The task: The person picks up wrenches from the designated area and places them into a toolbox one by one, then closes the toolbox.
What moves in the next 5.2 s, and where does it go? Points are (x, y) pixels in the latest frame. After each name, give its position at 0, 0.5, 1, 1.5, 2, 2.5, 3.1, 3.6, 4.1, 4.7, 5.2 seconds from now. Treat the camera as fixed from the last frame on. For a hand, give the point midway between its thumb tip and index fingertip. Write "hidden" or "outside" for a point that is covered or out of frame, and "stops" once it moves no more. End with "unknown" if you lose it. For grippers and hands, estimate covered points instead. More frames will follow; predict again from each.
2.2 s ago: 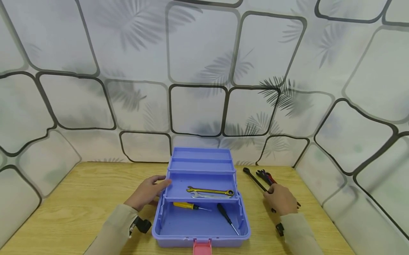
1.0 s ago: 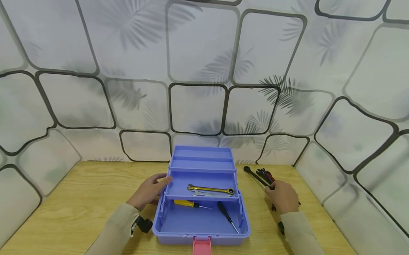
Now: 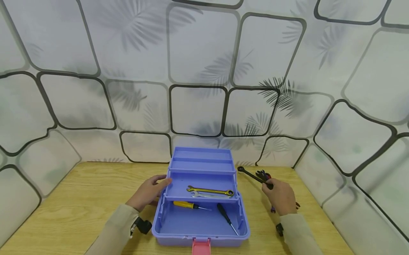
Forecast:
black ratcheting ring wrench: (256, 178) (255, 174) (255, 170) (254, 167) (255, 164) (250, 165) (245, 167) (233, 174) (226, 182) (219, 188) (212, 189)
right hand: (264, 185) (264, 180) (264, 177) (264, 175) (265, 173) (262, 174) (257, 175) (248, 180) (242, 185) (235, 188) (227, 190)

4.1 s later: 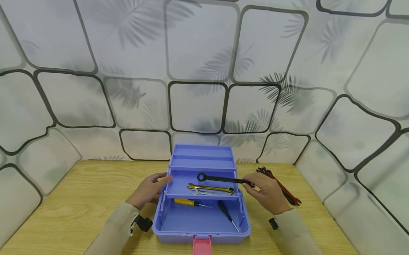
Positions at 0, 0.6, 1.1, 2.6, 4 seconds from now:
black ratcheting ring wrench: (226, 180) (220, 185) (212, 187) (206, 189) (206, 189)
right hand: (242, 183) (236, 186) (228, 188) (261, 169) (272, 206)

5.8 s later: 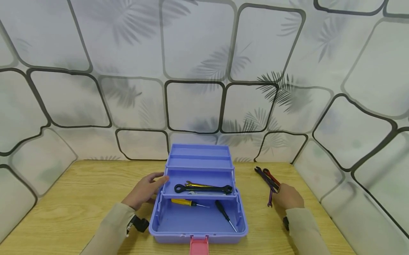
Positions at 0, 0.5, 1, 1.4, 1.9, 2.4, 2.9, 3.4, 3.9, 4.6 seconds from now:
purple wrench: (272, 182) (270, 182) (269, 182) (268, 181) (267, 180) (260, 181) (258, 181) (257, 180) (256, 174) (252, 165)
right hand: (276, 196) (276, 197) (276, 196) (275, 193) (273, 188) (267, 187) (265, 186) (264, 184) (263, 179) (262, 172)

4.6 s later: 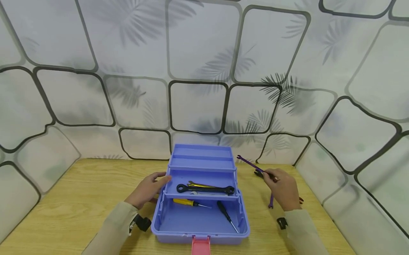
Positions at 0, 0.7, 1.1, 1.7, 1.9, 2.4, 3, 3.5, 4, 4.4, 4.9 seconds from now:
purple wrench: (254, 166) (244, 170) (236, 175) (228, 182) (226, 182) (217, 186) (212, 185) stops
black open-end wrench: (259, 174) (259, 174) (259, 174) (259, 174) (259, 174) (259, 174) (259, 174) (259, 174) (259, 174) (259, 174) (276, 184)
right hand: (264, 174) (255, 177) (248, 180) (241, 185) (238, 185) (230, 188) (225, 186) (230, 186) (275, 181) (285, 194) (284, 195)

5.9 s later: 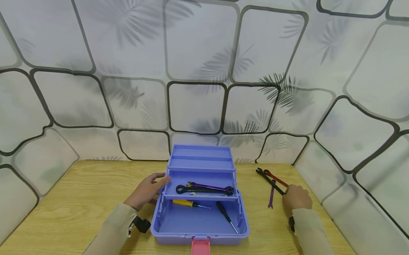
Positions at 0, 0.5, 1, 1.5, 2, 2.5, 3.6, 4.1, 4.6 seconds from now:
black open-end wrench: (275, 186) (273, 187) (273, 188) (271, 187) (270, 187) (269, 188) (265, 187) (266, 184) (260, 180)
right hand: (285, 196) (280, 196) (283, 201) (280, 199) (278, 198) (278, 197) (271, 196) (273, 192) (268, 186)

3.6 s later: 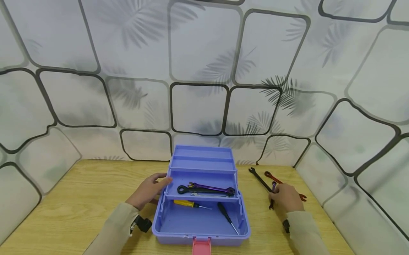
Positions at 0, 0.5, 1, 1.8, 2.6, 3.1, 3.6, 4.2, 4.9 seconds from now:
black open-end wrench: (267, 187) (267, 184) (262, 179) (258, 171) (257, 165) (255, 164) (249, 168) (242, 170) (233, 175)
right hand: (272, 197) (274, 193) (269, 188) (267, 178) (266, 174) (265, 173) (260, 175) (255, 177) (248, 181)

